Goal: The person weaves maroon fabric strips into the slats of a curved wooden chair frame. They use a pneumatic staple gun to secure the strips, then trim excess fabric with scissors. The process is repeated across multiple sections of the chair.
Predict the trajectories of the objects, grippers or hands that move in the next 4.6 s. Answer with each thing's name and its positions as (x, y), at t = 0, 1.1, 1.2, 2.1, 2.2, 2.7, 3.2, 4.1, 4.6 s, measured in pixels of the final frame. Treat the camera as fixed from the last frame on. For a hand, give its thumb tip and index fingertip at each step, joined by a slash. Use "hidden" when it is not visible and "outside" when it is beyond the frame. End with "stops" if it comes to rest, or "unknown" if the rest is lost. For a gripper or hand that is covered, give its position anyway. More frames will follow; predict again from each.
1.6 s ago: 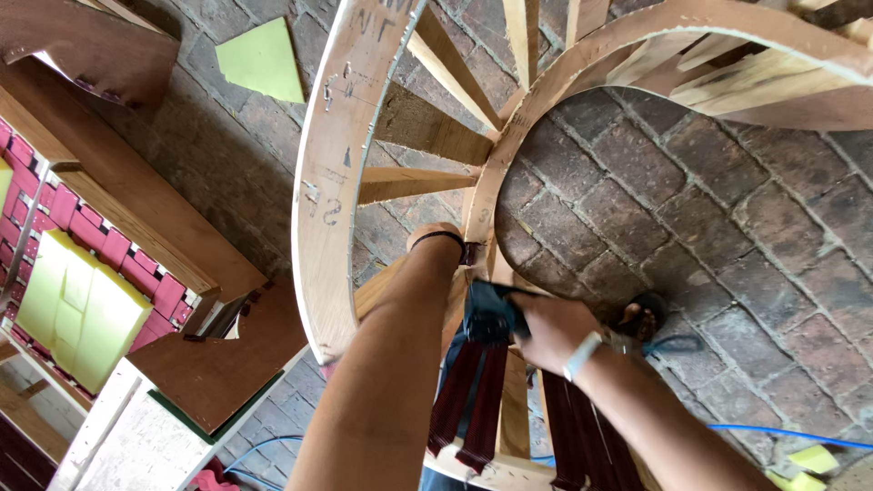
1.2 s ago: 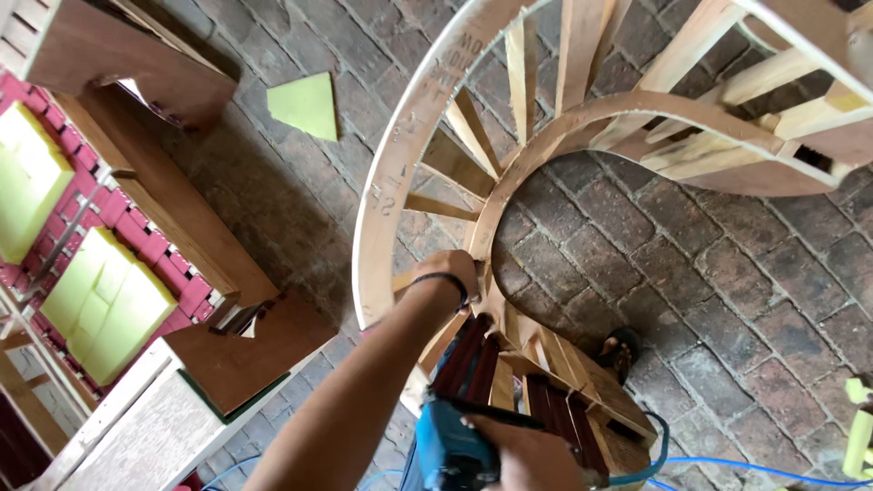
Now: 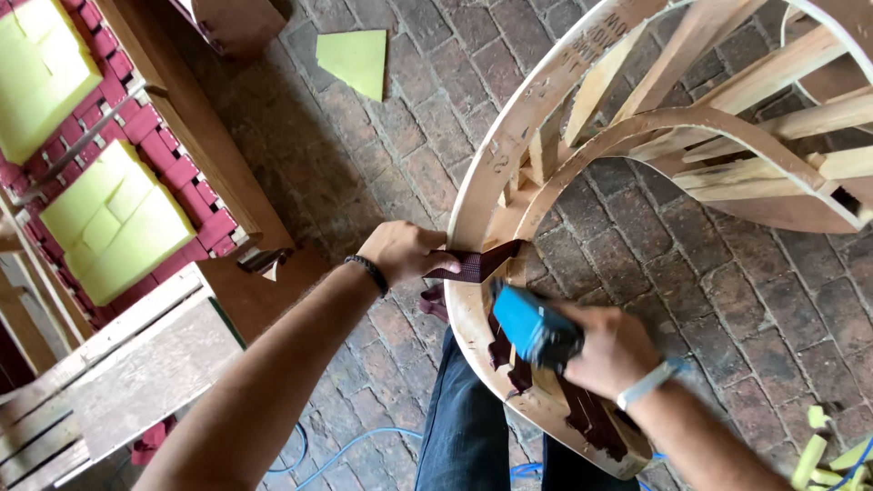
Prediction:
blue pneumatic staple gun: (537, 329) (533, 323) (545, 328) outside outside outside outside stops
large brass-handled scissors: hidden hidden hidden hidden hidden hidden outside (559, 471) (479, 354)
long maroon webbing strip: (461, 265) (454, 266) (458, 266) (522, 360) (518, 347) (539, 466) outside (420, 378) (433, 247)
curved slatted wooden chair frame: (566, 198) (561, 199) (559, 200) (629, 178) stops
left hand: (456, 267)/(451, 250) (460, 269)/(462, 246) (466, 264)/(463, 252) (547, 408)/(531, 375) (541, 418)/(514, 383) (575, 445)/(562, 424) (614, 481)/(609, 459) (322, 411)/(336, 411) (408, 292)/(386, 233)
right hand: (560, 343)/(543, 308) (551, 335)/(536, 303) (557, 345)/(553, 316) outside outside outside outside outside (492, 401)/(481, 422)

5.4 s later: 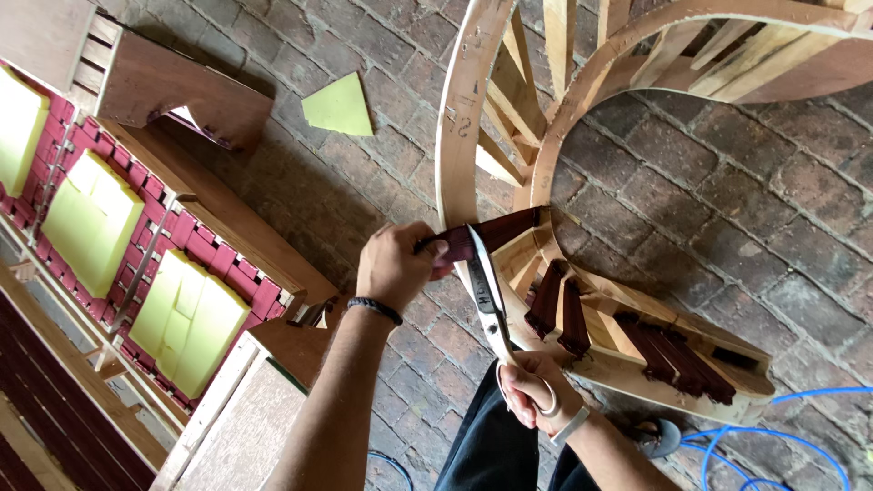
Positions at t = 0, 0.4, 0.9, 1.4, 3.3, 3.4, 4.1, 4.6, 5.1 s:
blue pneumatic staple gun: outside outside outside outside (797, 359) (722, 304) (572, 226) (549, 228) (550, 223)
large brass-handled scissors: (494, 318) (495, 316) outside outside hidden hidden hidden hidden hidden
long maroon webbing strip: (450, 247) (454, 256) outside outside (456, 217) (536, 199) (432, 244) (435, 265) (437, 269)
left hand: (444, 243)/(436, 245) (447, 252)/(445, 255) outside outside (469, 163)/(477, 155) (525, 198)/(533, 187) (508, 188)/(505, 192) (512, 193)/(511, 196) (512, 195)/(510, 200)
right hand: (509, 369)/(521, 396) (504, 366)/(519, 393) outside outside (817, 420)/(843, 378) (746, 352)/(775, 334) (595, 227)/(582, 208) (574, 230)/(564, 213) (577, 226)/(571, 213)

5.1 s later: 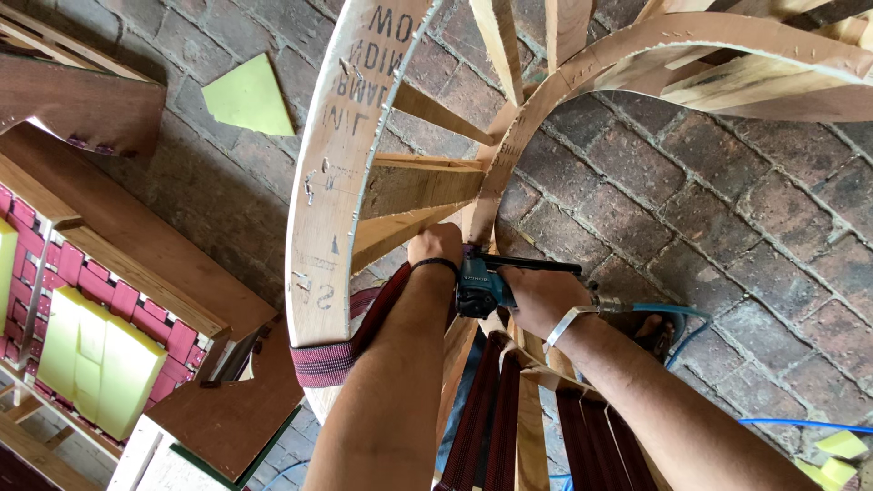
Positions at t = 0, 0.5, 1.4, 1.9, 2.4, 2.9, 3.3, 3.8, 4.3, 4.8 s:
blue pneumatic staple gun: (487, 284) (488, 280) outside outside (419, 414) (419, 397) (422, 423) (551, 371) (540, 192) (499, 121)
long maroon webbing strip: (360, 334) (359, 331) (432, 282) (376, 297) (395, 290) (406, 286) (403, 285) (380, 307) (420, 278) (420, 278)
curved slatted wooden chair frame: (496, 177) (496, 177) (496, 177) (514, 186) (535, 184) (523, 181) (514, 187) (526, 197) (535, 167) (512, 140)
left hand: (448, 238)/(447, 241) (446, 239)/(445, 241) (401, 343)/(372, 343) (306, 308)/(296, 278) (326, 287)/(316, 255) (327, 286)/(322, 254) (330, 292)/(318, 259) (261, 285)/(235, 256) (364, 219)/(278, 180) (368, 221)/(262, 166)
right hand: (514, 300)/(508, 282) (507, 292)/(506, 280) outside outside (462, 415)/(441, 377) (463, 394)/(448, 371) (462, 421)/(441, 386) (556, 414)/(564, 366) (532, 243)/(556, 178) (507, 166)/(496, 120)

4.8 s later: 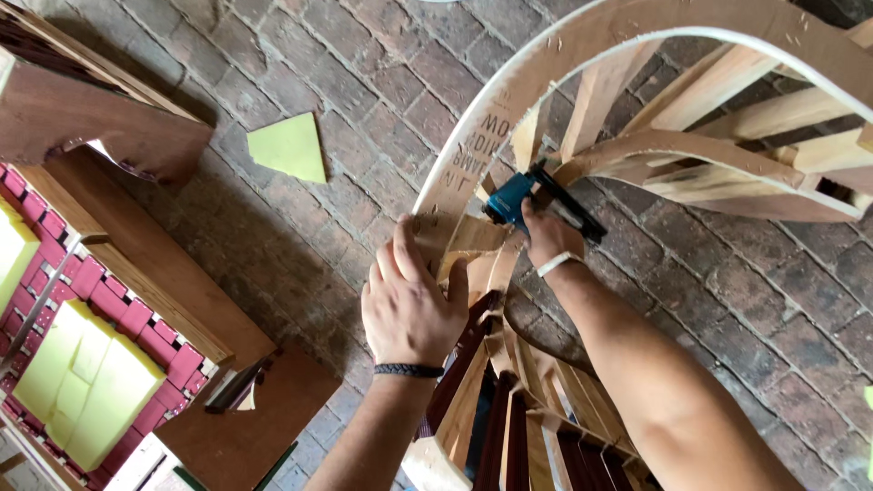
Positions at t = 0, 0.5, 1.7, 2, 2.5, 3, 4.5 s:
blue pneumatic staple gun: (529, 202) (535, 208) (550, 220) stops
large brass-handled scissors: hidden hidden hidden outside outside outside (426, 461)
long maroon webbing strip: (479, 308) (479, 308) (479, 308) (479, 308) (479, 308) (479, 308) (398, 343)
curved slatted wooden chair frame: (552, 218) (566, 230) (705, 326) stops
left hand: (461, 264)/(395, 217) (459, 267)/(397, 222) outside outside outside outside/(533, 488) (394, 371)/(382, 369)
right hand: (532, 238)/(526, 200) (530, 248)/(534, 212) outside outside outside outside outside

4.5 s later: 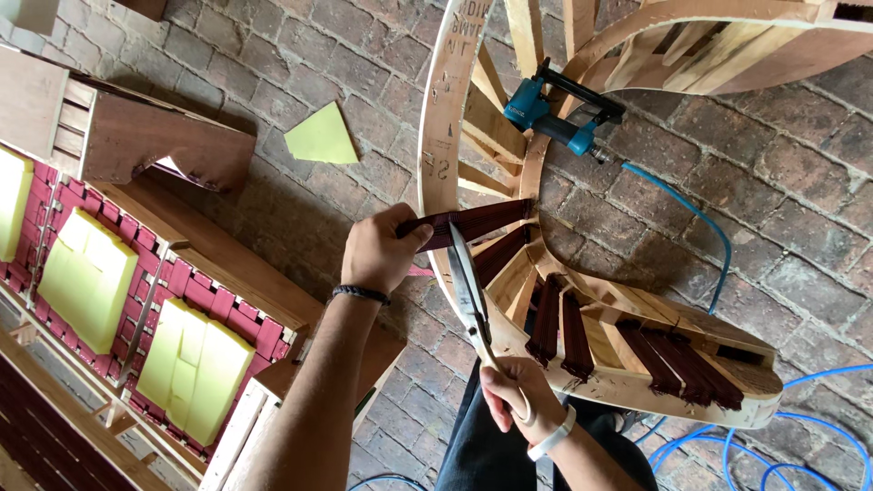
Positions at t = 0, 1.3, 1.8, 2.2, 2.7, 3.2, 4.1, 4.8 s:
blue pneumatic staple gun: (555, 112) (555, 112) (555, 112) (555, 112) (555, 112) (560, 107) (558, 194) (550, 198)
large brass-handled scissors: (476, 316) outside outside hidden hidden hidden hidden hidden
long maroon webbing strip: (434, 229) (777, 383) (858, 369) (583, 346) (278, 149) (438, 220) (425, 287) (428, 295)
left hand: (430, 226)/(420, 229) outside outside (650, 438)/(629, 396) (286, 108)/(251, 110) (523, 176)/(521, 184) (510, 184)/(510, 190) (510, 183)/(510, 189)
right hand: (482, 371)/(495, 401) outside outside outside (658, 260)/(665, 245) (591, 173)/(588, 148) (582, 200)/(563, 180) (580, 207)/(569, 196)

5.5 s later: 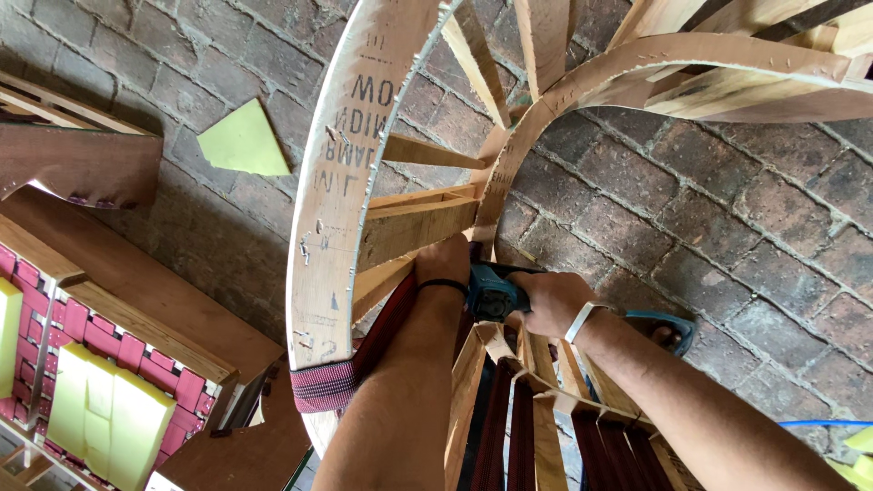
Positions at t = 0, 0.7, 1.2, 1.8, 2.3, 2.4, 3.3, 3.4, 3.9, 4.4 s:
blue pneumatic staple gun: (496, 292) (503, 293) outside outside (474, 351) (463, 330) (459, 353) (466, 368) (497, 477) outside
long maroon webbing strip: (355, 366) (358, 355) (444, 322) (313, 391) (323, 334) (321, 335) (314, 336) (314, 341) (317, 349) outside
curved slatted wooden chair frame: (499, 184) (499, 184) (499, 184) (522, 198) (547, 184) (548, 187) (538, 187) (537, 185) (528, 194) (599, 171)
left hand: (456, 242)/(456, 250) (458, 242)/(457, 247) (427, 327)/(393, 327) (310, 297)/(292, 259) (303, 251)/(312, 226) (307, 255)/(311, 229) (305, 254)/(306, 232) (298, 253)/(300, 235) (288, 283)/(294, 266) outside
right hand: (519, 306)/(509, 286) (530, 315)/(519, 290) outside/(469, 486) outside (477, 404)/(465, 382) (470, 381)/(460, 364) (465, 417)/(466, 401) (472, 428)/(475, 411) outside outside

